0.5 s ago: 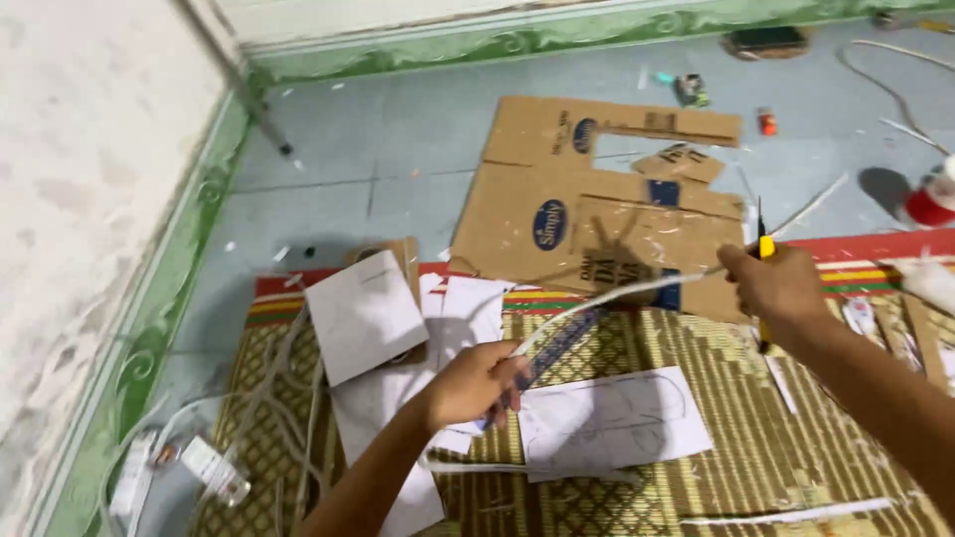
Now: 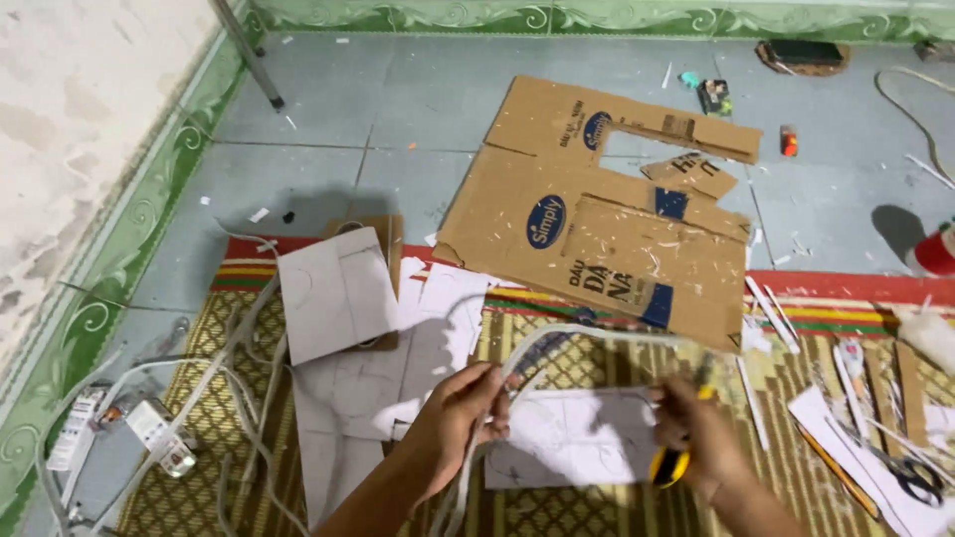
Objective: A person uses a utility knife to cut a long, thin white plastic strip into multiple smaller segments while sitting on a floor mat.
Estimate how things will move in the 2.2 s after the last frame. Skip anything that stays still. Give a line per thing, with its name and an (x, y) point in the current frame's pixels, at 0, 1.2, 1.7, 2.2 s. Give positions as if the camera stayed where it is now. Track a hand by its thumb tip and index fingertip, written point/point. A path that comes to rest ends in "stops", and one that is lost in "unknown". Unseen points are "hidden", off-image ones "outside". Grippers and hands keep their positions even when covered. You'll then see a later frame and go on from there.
long white plastic strip: (537, 334) (606, 355) (558, 360) (563, 362)
yellow and black utility knife: (682, 433) (687, 339) (602, 370) (600, 390)
left hand: (496, 373)/(520, 384) (511, 452)/(521, 472) (503, 436)/(516, 441) (517, 424)/(528, 432)
right hand: (674, 381)/(662, 397) (673, 293)/(656, 299) (562, 352)/(568, 367) (562, 363)/(557, 384)

